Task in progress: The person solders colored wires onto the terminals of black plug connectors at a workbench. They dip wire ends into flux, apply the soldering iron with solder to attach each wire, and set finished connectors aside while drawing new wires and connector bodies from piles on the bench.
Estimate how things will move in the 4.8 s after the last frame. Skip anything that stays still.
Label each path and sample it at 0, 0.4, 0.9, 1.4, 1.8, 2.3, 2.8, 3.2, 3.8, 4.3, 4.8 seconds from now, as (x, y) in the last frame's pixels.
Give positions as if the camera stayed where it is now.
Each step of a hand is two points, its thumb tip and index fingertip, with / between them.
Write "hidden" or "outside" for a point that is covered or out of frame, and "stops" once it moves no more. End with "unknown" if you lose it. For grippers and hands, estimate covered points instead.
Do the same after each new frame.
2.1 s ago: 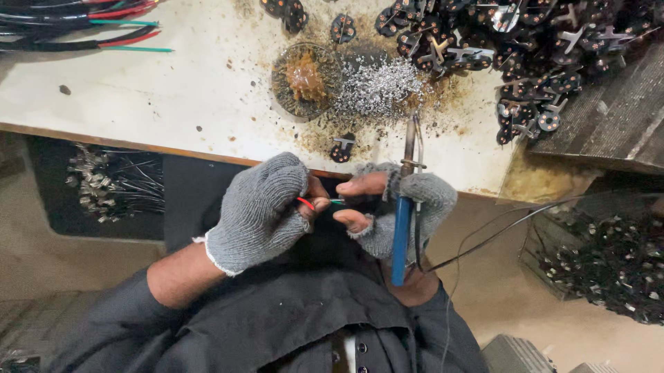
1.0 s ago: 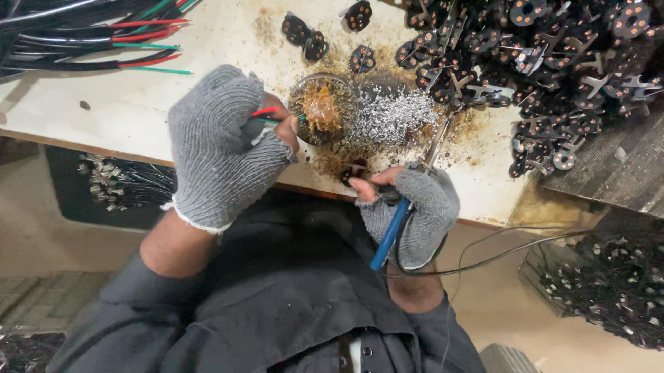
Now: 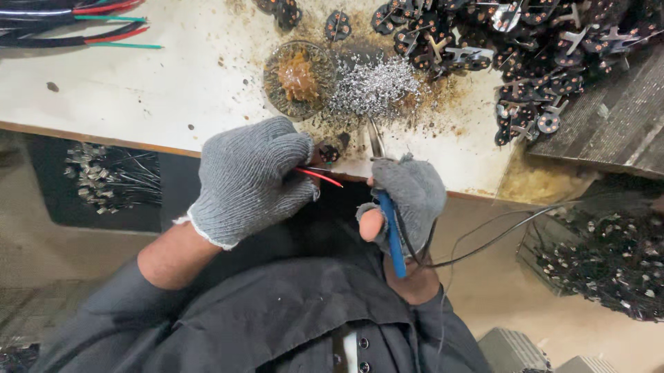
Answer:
blue-handled soldering iron: (385, 197) (376, 214) (371, 218) (354, 207) (355, 208) (353, 209) (410, 198) (424, 204) (415, 209) (403, 205) (363, 209)
black cable with red, green and black wires: (309, 172) (301, 172) (297, 167) (295, 161) (293, 159) stops
left hand: (312, 187)/(304, 163) (305, 188)/(289, 166) (305, 178)/(293, 158) (298, 170)/(288, 142) (300, 167)/(284, 144) (301, 168)/(284, 140) (301, 174)/(288, 142) (298, 176)/(289, 142) (295, 172)/(287, 143) (296, 171)/(285, 143) (297, 166)/(282, 138)
right hand: (349, 219)/(373, 167) (350, 217)/(358, 188) (346, 209)/(349, 195) (323, 207)/(332, 189) (331, 201)/(338, 184) (327, 199)/(337, 178) (404, 189)/(415, 169) (420, 200)/(429, 174) (415, 198)/(419, 177) (399, 186)/(414, 172) (337, 201)/(350, 187)

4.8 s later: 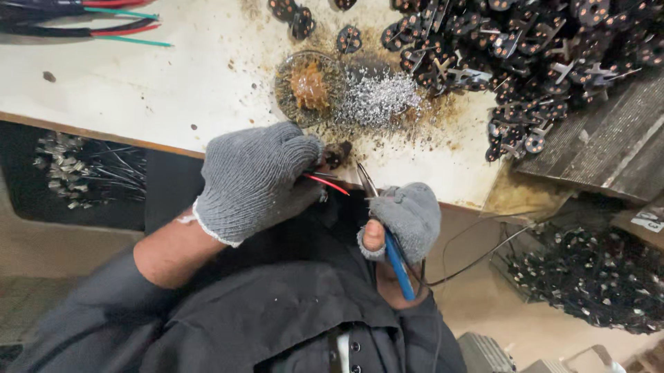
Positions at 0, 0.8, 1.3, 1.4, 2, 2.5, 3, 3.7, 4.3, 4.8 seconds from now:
blue-handled soldering iron: (385, 229) (373, 233) (364, 231) (365, 231) (369, 231) (381, 229) (473, 191) (390, 182) (393, 188) (394, 197)
left hand: (320, 185)/(309, 159) (318, 191)/(309, 160) (320, 185)/(309, 160) (324, 177)/(312, 155) (323, 179)/(310, 157) (321, 178)/(309, 157) (319, 183)/(308, 160) (319, 191)/(309, 156) (311, 188)/(302, 160) (313, 198)/(305, 180)
right hand: (362, 221)/(371, 207) (347, 226)/(355, 206) (345, 216)/(347, 204) (347, 213)/(347, 202) (348, 218)/(350, 203) (357, 220)/(369, 207) (438, 174)/(475, 164) (341, 170)/(386, 157) (330, 179)/(395, 169) (329, 190)/(362, 180)

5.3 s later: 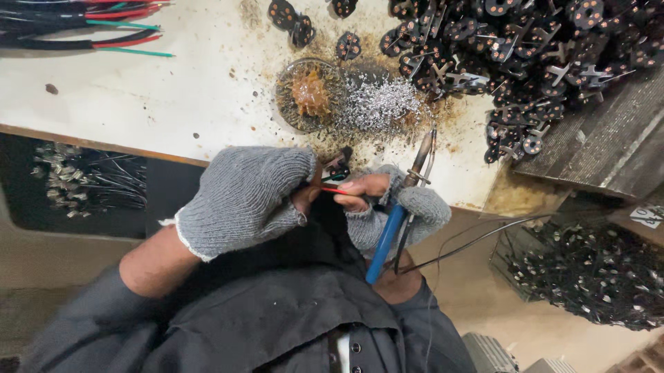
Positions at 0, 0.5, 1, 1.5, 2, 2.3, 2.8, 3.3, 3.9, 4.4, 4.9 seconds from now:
blue-handled soldering iron: (400, 207) (404, 206) (399, 215) (435, 192) (433, 188) (431, 188) (428, 189) (423, 193) (395, 215) (368, 200) (362, 194)
black cable with red, green and black wires: (326, 188) (325, 199) (319, 211) (240, 89) (244, 85) (240, 85) (240, 87) (218, 100) (309, 225) (304, 175) (307, 171)
round black plug connector: (338, 169) (338, 177) (327, 167) (261, 39) (264, 40) (262, 49) (265, 52) (238, 47) (339, 195) (318, 173) (316, 169)
left hand: (312, 198)/(307, 181) (309, 209)/(324, 194) (321, 226)/(306, 215) (270, 101)/(245, 101) (272, 101)/(250, 96) (271, 101)/(250, 94) (273, 96)/(251, 94) (268, 112)/(236, 117) (322, 248)/(310, 233) (302, 191)/(291, 178) (304, 187)/(291, 175)
right hand: (337, 193)/(345, 189) (340, 202)/(403, 194) (339, 219)/(343, 208) (378, 171)/(445, 172) (375, 173)/(440, 173) (372, 175)/(440, 171) (370, 175)/(435, 174) (366, 176)/(430, 174) (329, 199)/(351, 186) (323, 183)/(332, 176) (318, 187)/(329, 172)

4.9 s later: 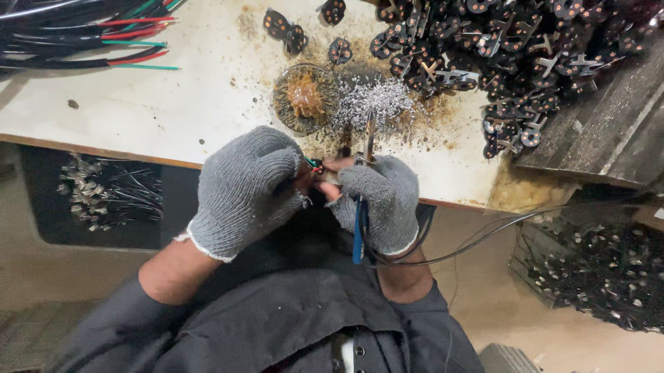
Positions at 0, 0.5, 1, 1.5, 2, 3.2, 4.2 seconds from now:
blue-handled soldering iron: (363, 191) (362, 191) (366, 228) (361, 226) (359, 226) (362, 228) (373, 228)
right hand: (320, 186)/(330, 171) (321, 184)/(328, 169) (340, 217)/(346, 203) (338, 214)/(343, 196) (339, 211)/(344, 194) (337, 220)/(340, 208) (348, 219)/(354, 204)

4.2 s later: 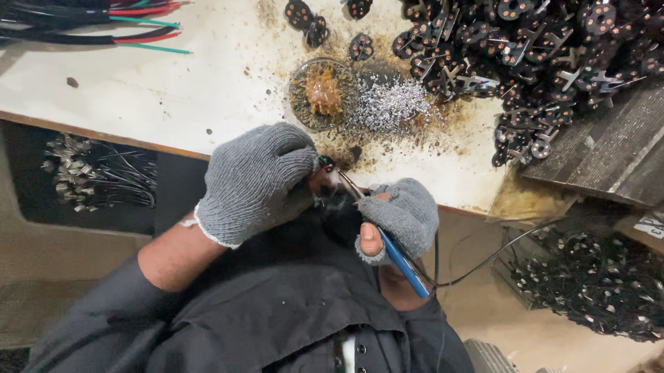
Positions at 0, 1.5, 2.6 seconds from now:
blue-handled soldering iron: (381, 232) (398, 196) (443, 190)
left hand: (315, 182)/(309, 166) (313, 184)/(308, 170) (537, 45)/outside
right hand: (356, 222)/(363, 206) (346, 189)/(360, 174) (388, 165)/(451, 156)

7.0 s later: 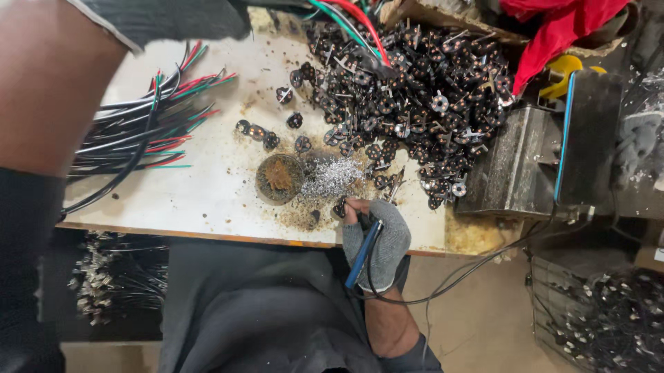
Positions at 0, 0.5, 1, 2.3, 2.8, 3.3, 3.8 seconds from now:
blue-handled soldering iron: (373, 229) (374, 228) (373, 229) (372, 240) (350, 266) (351, 250) (356, 248)
round black plug connector: (339, 209) (340, 207) (339, 210) (318, 224) (322, 229) stops
right hand: (348, 206)/(358, 205) (347, 206)/(353, 203) (347, 208)/(355, 204) (336, 220)/(369, 217) (316, 256)/(338, 247) (316, 245)/(322, 236) (309, 254)/(331, 237)

